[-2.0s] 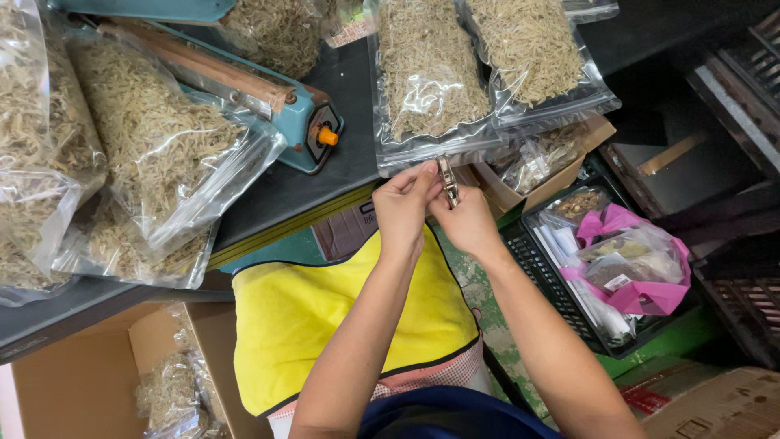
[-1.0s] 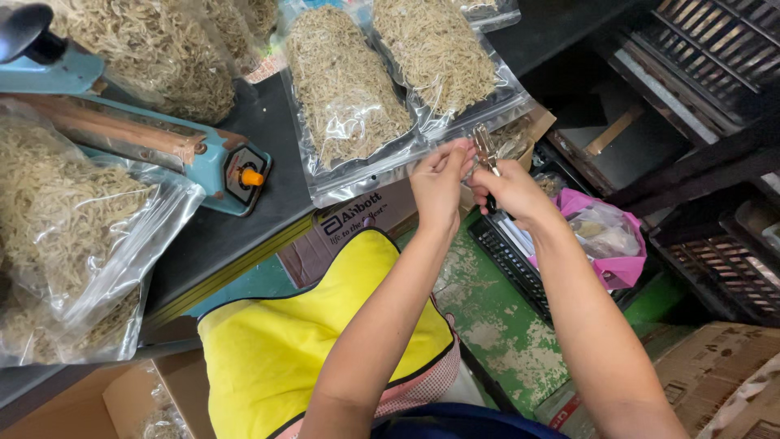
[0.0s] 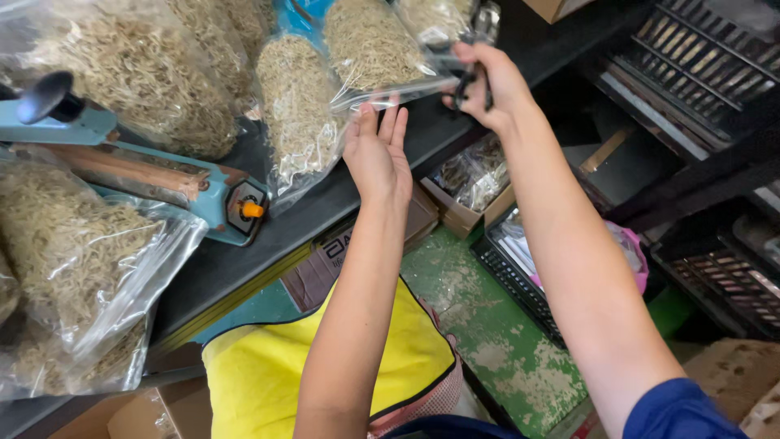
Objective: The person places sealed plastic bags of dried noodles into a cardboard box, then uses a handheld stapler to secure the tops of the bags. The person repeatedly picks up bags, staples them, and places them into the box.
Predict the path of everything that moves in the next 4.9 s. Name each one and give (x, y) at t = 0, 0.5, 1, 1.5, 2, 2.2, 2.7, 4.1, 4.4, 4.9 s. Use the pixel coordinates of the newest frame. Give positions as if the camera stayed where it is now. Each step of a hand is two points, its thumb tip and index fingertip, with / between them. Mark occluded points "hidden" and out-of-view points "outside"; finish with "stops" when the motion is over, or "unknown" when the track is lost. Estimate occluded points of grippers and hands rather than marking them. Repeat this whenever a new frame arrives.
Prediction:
metal plier-style stapler with black handles: (475, 59) (565, 157) (500, 184) (502, 179) (508, 157) (470, 141) hidden outside (242, 270) outside
clear zip bag of dried noodles: (372, 49) (383, 70) (383, 70) (383, 70) (383, 70) (383, 70) (390, 63) hidden hidden hidden
clear zip bag of dried noodles: (436, 22) (481, 80) (506, 80) (499, 82) (487, 64) (487, 64) (492, 62) hidden hidden hidden
left hand: (364, 107)/(371, 99) (455, 154)/(463, 163) (481, 159)/(483, 158) (475, 158)/(479, 156) (369, 165)/(398, 155) (347, 159)/(367, 151) (381, 132)/(394, 126) outside (228, 339)/(194, 285) (230, 83)/(164, 90)
right hand: (470, 57)/(456, 43) (543, 171)/(533, 156) (484, 203)/(491, 206) (481, 202)/(496, 205) (491, 150)/(488, 142) (460, 121)/(450, 129) (501, 110)/(515, 111) outside (229, 298)/(228, 289) outside

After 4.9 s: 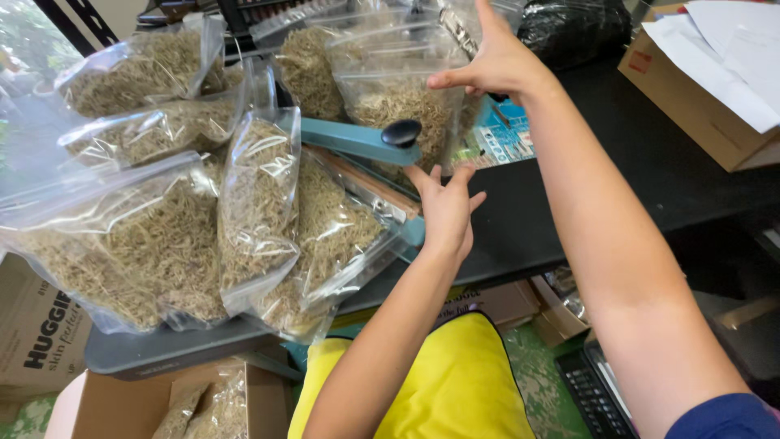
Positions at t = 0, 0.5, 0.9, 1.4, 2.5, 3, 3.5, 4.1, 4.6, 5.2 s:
metal plier-style stapler with black handles: (463, 39) (453, 35) (665, 193) (583, 337) (502, 328) (589, 314) (602, 323) (590, 304) (588, 298) (611, 322)
clear zip bag of dried noodles: (400, 110) (399, 108) (485, 192) (477, 231) (485, 230) (489, 223) (489, 223) (489, 223) (489, 223) (481, 208)
clear zip bag of dried noodles: hidden hidden (546, 169) (575, 203) (575, 203) (575, 203) (577, 201) (587, 204) (585, 205) (569, 236)
left hand: (468, 169)/(410, 158) (416, 152)/(374, 153) (448, 215)/(478, 198) (463, 301)/(467, 295) (481, 311)/(485, 311) (569, 343)/(573, 358) (570, 266)/(576, 265) (569, 271)/(570, 270) (568, 269)/(569, 271) (515, 300)/(521, 301)
right hand: (438, 89)/outside (430, 59)/(427, 28) (606, 192)/(619, 193) (558, 334)/(555, 336) (481, 353)/(500, 356) (577, 327)/(575, 329) (594, 328)/(592, 332) (579, 313)/(578, 327) (566, 312)/(580, 320) (586, 339)/(612, 290)

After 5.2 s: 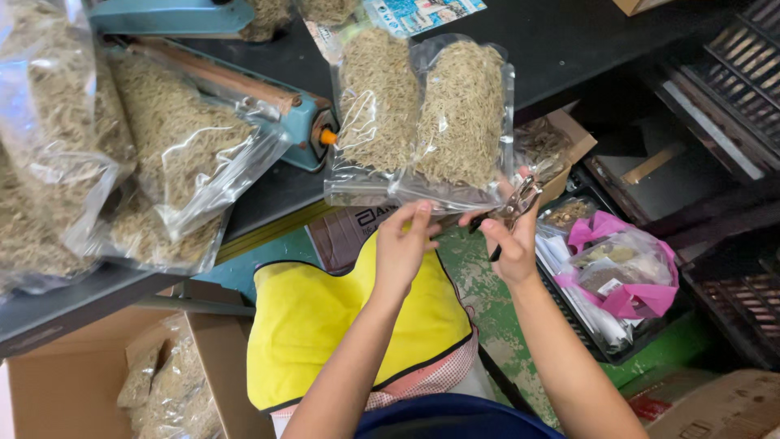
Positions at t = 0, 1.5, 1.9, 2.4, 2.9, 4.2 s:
metal plier-style stapler with black handles: (512, 207) (360, 221) outside outside outside (447, 203)
clear zip bag of dried noodles: hidden hidden outside outside outside (401, 105)
clear zip bag of dried noodles: hidden hidden hidden hidden outside (487, 74)
clear zip bag of dried noodles: hidden hidden hidden hidden outside (575, 64)
left hand: (424, 205)/(432, 205) (337, 252)/(337, 218) outside outside outside (413, 192)/(380, 176)
right hand: (490, 228)/(513, 175) (343, 244)/(340, 239) outside outside outside (435, 221)/(439, 225)

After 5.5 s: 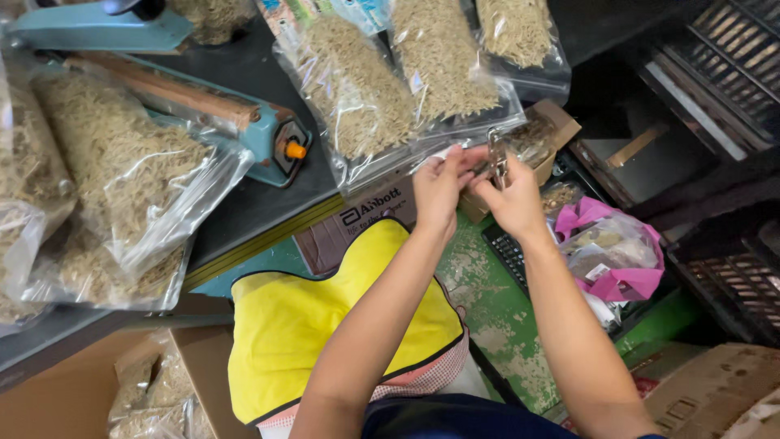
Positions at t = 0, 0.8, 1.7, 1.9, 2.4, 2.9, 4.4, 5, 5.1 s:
metal plier-style stapler with black handles: (497, 162) (467, 181) (473, 180) (474, 173) (470, 170) (561, 159) (543, 162) (520, 137) (518, 139)
clear zip bag of dried noodles: (448, 63) (441, 72) (443, 75) (442, 75) (442, 75) (447, 68) (438, 73) (431, 60) (427, 68)
clear zip bag of dried noodles: (522, 37) (522, 37) (522, 37) (522, 37) (522, 37) (522, 37) (522, 37) (548, 51) (534, 70)
left hand: (454, 150)/(464, 153) (448, 153)/(450, 156) (457, 151)/(458, 147) (454, 152)/(453, 150) (453, 152)/(453, 149) (463, 159)/(466, 156) (517, 127)/(516, 127) (409, 146)/(420, 144) (412, 139)/(422, 143)
right hand: (478, 185)/(477, 166) (456, 201)/(460, 201) (463, 198)/(466, 200) (461, 190)/(466, 194) (457, 190)/(468, 192) (533, 167)/(539, 142) (529, 160)/(530, 154) (519, 111)/(511, 121) (514, 114)/(508, 119)

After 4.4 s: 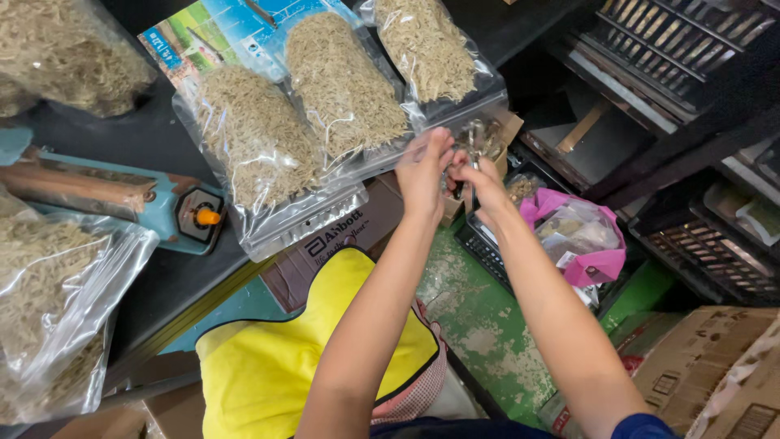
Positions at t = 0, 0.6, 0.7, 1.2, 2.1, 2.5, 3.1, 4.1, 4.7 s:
metal plier-style stapler with black handles: (472, 165) (441, 146) (438, 150) outside outside (279, 335) (171, 31) (202, 28) outside
clear zip bag of dried noodles: (258, 149) (252, 136) (251, 136) (172, 355) hidden hidden hidden hidden hidden
clear zip bag of dried noodles: (346, 95) (332, 85) (329, 94) (295, 364) hidden hidden hidden hidden hidden
clear zip bag of dried noodles: (429, 55) (415, 58) (409, 66) (428, 392) hidden hidden hidden hidden hidden
clear zip bag of dried noodles: hidden hidden hidden hidden hidden hidden outside (191, 98) (135, 103)
left hand: (436, 136)/(438, 134) (327, 178)/(343, 172) (330, 170)/(343, 170) (266, 418)/(286, 426) outside (229, 381)/(248, 351) (190, 95)/(132, 65) (238, 171)/(243, 156) (212, 173)/(230, 159)
right hand: (457, 166)/(458, 159) (434, 121)/(429, 131) (427, 126)/(425, 132) (414, 404)/(423, 388) outside (269, 373)/(265, 356) (165, 84)/(155, 55) (228, 71)/(202, 43) outside

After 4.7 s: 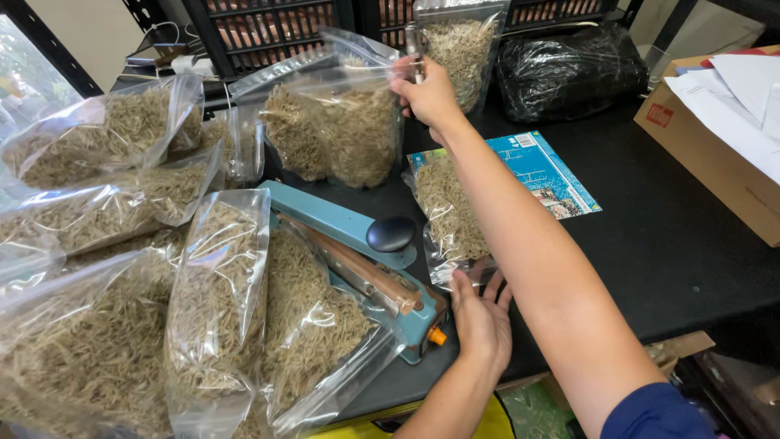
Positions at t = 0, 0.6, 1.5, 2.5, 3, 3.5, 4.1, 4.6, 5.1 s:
metal plier-style stapler with black handles: (414, 59) (756, 248) (549, 202) (521, 75) (522, 40) (594, 201) (567, 424) (521, 410) (515, 409)
clear zip bag of dried noodles: (453, 213) (540, 273) (541, 255) (533, 193) stops
clear zip bag of dried noodles: (360, 128) (592, 203) (626, 247) stops
clear zip bag of dried noodles: hidden (647, 192) (700, 244) stops
clear zip bag of dried noodles: (461, 55) (461, 55) (461, 55) (461, 55) (464, 74) (495, 208) (500, 310) stops
left hand: (457, 273)/(461, 261) (464, 283)/(474, 269) (553, 299)/(550, 297) (462, 134)/(454, 121) (476, 117)/(470, 112) (486, 242)/(486, 233) (511, 374)/(510, 360) (506, 392)/(507, 387) (500, 392)/(500, 388)
right hand: (395, 87)/(399, 69) (694, 242)/(717, 244) (558, 231)/(547, 215) (498, 86)/(491, 76) (502, 59)/(497, 45) (565, 223)/(570, 215) outside outside/(508, 436) outside

